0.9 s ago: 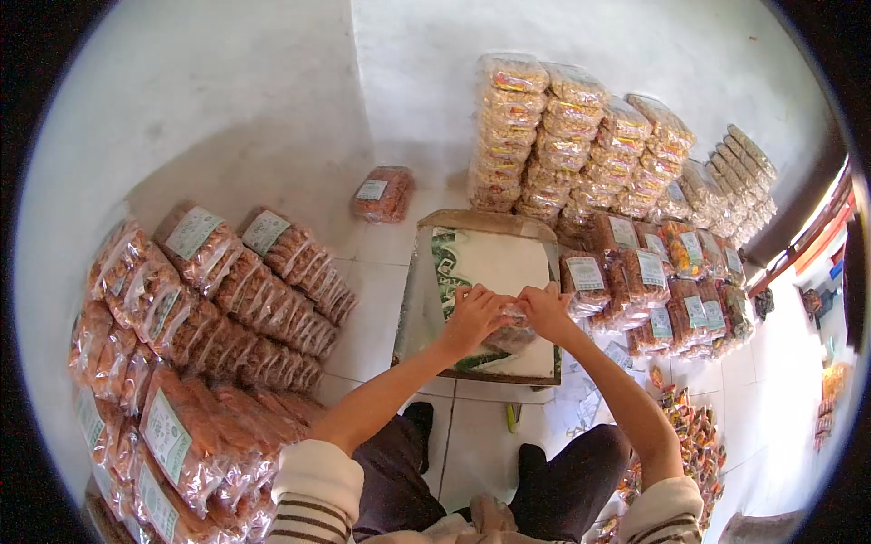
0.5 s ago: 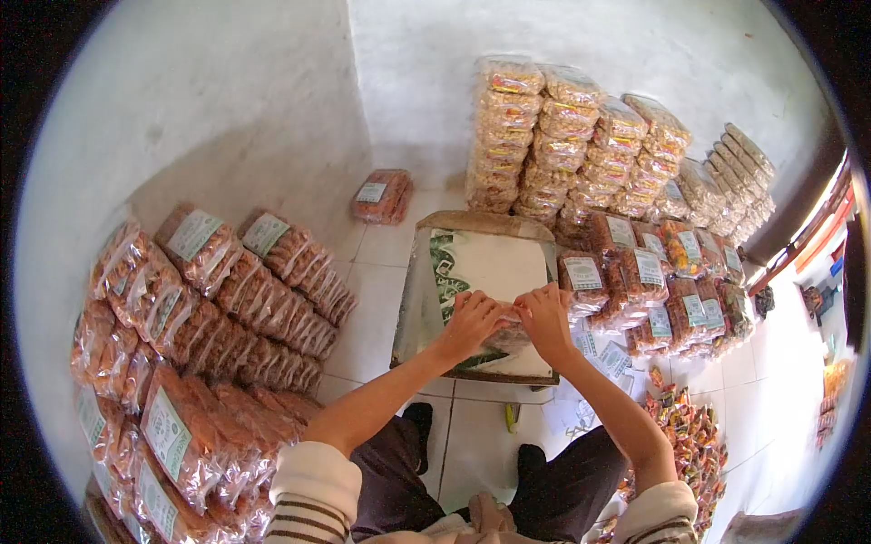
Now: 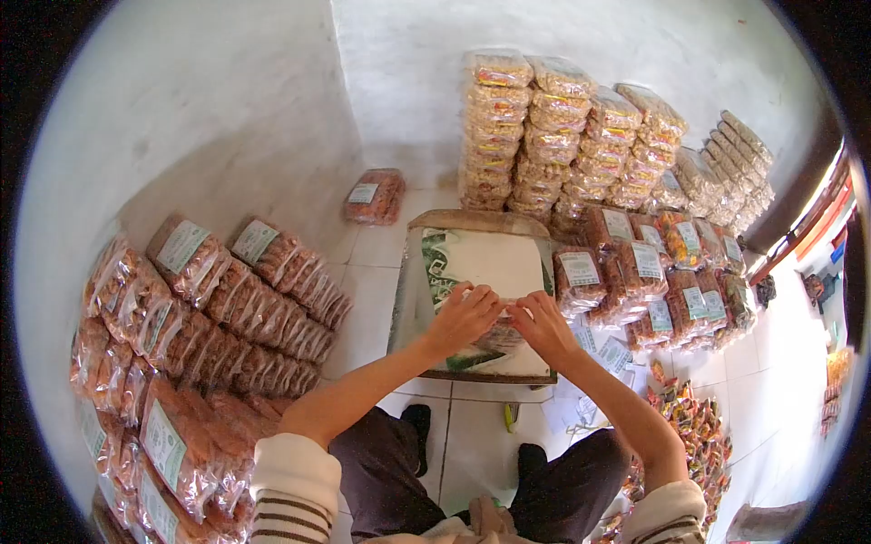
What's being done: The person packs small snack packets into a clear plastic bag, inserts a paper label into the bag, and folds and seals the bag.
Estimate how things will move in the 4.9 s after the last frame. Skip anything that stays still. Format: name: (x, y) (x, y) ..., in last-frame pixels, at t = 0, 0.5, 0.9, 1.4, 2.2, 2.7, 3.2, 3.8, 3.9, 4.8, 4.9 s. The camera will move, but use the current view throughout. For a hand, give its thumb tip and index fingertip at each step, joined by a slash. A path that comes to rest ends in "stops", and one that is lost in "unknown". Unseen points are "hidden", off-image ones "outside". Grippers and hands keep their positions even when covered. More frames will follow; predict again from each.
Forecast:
clear plastic bag of colorful snack packets with paper label: (498, 335) (500, 327) (499, 322) (497, 327) (497, 328) (495, 371) (497, 367) (499, 344) stops
left hand: (492, 314)/(498, 301) (493, 312)/(495, 304) (496, 313)/(496, 298) (498, 310)/(497, 301) (499, 311)/(493, 300) (497, 373)/(483, 361) (496, 396)/(495, 401) (502, 392)/(501, 395) stops
right hand: (520, 324)/(514, 307) (520, 321)/(515, 309) (515, 307)/(514, 299) (506, 319)/(512, 302) (511, 313)/(516, 304) (514, 388)/(513, 380) (510, 414)/(506, 408) (505, 409)/(524, 401) (506, 409)/(521, 398) (519, 392)/(511, 394) (517, 391)/(509, 392)

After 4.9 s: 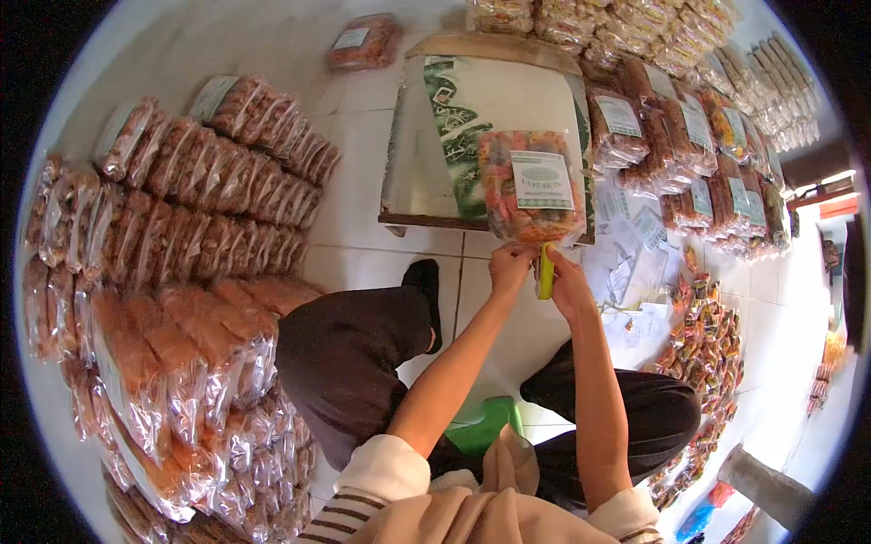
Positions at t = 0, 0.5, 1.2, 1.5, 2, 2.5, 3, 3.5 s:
clear plastic bag of colorful snack packets with paper label: (532, 188) (528, 188) (524, 184) (523, 181) (521, 184) (520, 185) (531, 189) (553, 196)
small yellow-green stapler: (546, 271) (539, 271) (532, 271) (531, 268) (527, 271) (536, 281) (546, 296) (567, 327)
left hand: (533, 249)/(531, 249) (531, 248)/(526, 246) (535, 239)/(538, 250) (532, 237)/(533, 247) (520, 239)/(519, 250) (519, 246)/(515, 248) (530, 241)/(525, 252) (553, 140)/(532, 122)
right hand: (550, 248)/(539, 250) (543, 240)/(541, 243) (540, 244)/(533, 244) (539, 241)/(533, 241) (533, 242)/(529, 244) (531, 271)/(554, 274) (544, 267)/(562, 249) (583, 146)/(586, 141)

